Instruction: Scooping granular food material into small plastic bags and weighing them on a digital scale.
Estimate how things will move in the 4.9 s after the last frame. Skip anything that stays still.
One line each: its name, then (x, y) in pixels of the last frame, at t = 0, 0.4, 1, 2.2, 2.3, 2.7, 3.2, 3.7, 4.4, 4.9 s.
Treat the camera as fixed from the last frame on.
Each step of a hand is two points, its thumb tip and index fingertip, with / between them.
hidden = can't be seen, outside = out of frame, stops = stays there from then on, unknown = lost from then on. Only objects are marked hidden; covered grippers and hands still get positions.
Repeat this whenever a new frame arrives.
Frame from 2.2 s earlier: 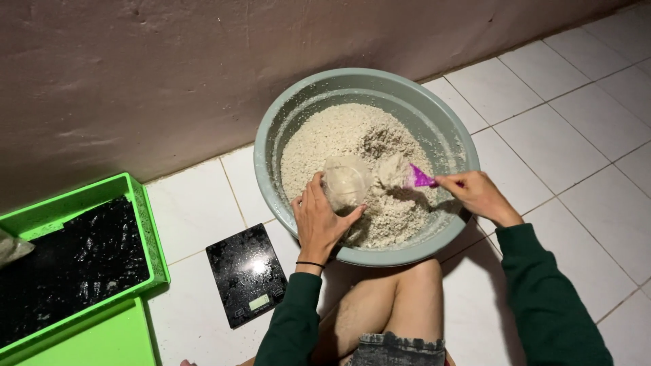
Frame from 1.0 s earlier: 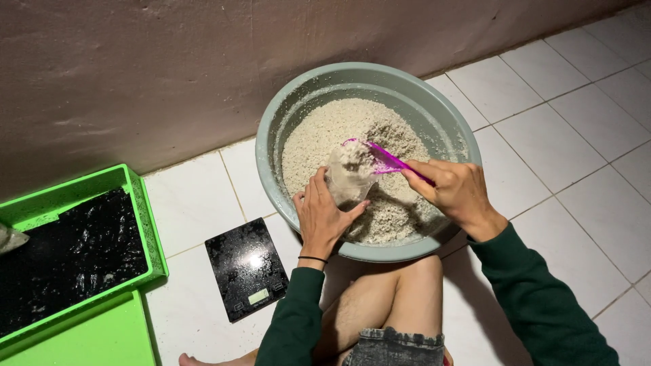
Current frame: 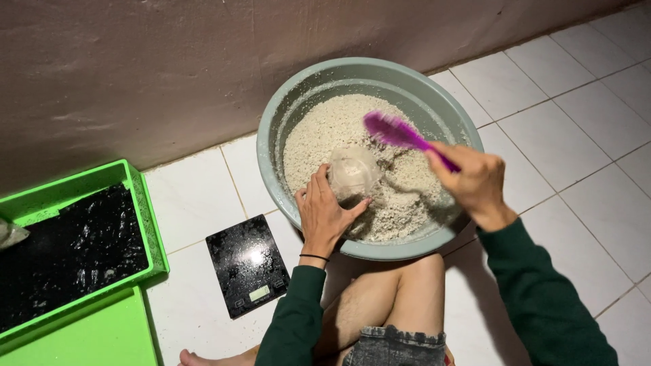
purple plastic scoop: (405, 137) (416, 164) (413, 183) (393, 163) (392, 164) (389, 166) (421, 150) (415, 182) (425, 150) (400, 166)
right hand: (431, 154)/(432, 149) (429, 168)/(438, 173) (432, 187)/(430, 184) (411, 172)/(410, 165) (413, 174)/(413, 169) (414, 179)/(412, 171) (434, 162)/(438, 162) (427, 185)/(426, 191) (434, 152)/(430, 166) (415, 177)/(411, 169)

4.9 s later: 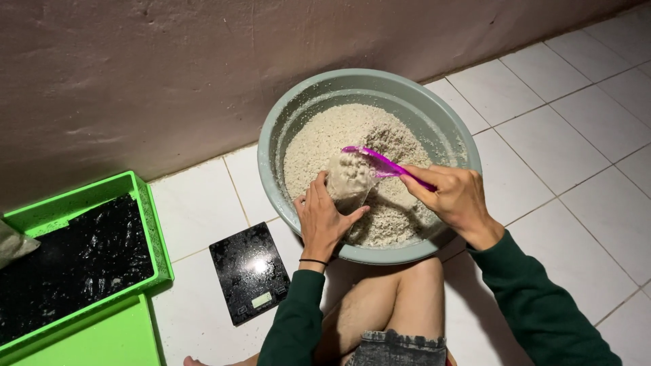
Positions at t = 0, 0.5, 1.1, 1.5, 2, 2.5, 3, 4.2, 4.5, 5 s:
purple plastic scoop: (384, 165) (398, 154) (409, 195) stops
small clear plastic bag of granules: (350, 181) (349, 182) (350, 189) (334, 195) (332, 199) (333, 205) (322, 174) (213, 261) (216, 254) (219, 250)
left hand: (369, 209)/(326, 172) (369, 209)/(326, 171) (337, 185)/(328, 174) (316, 176)/(316, 175) (306, 170)/(308, 176) (306, 183)/(303, 189) (283, 153)/(283, 157) (192, 271)/(194, 273) (191, 267)/(195, 263) (187, 267)/(193, 250)
right hand: (408, 179)/(404, 171) (422, 173)/(420, 162) (380, 201)/(378, 193) (350, 198)/(355, 201) (355, 201)/(357, 194) (361, 203)/(361, 200) (358, 150)/(363, 152) (233, 242)/(234, 244) (240, 239)/(239, 237) (242, 237)/(237, 230)

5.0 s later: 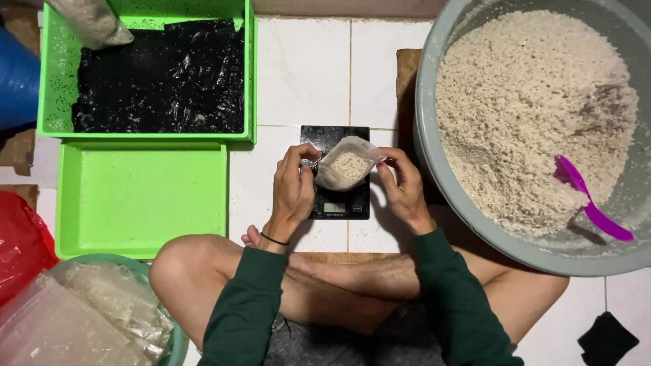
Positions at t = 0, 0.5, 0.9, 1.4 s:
left hand: (306, 168)/(319, 153) (298, 176)/(304, 165) (302, 190)/(306, 164) (326, 184)/(326, 173)
right hand: (378, 163)/(374, 152) (384, 160)/(380, 153) (381, 163)/(377, 155) (383, 178)/(383, 169)

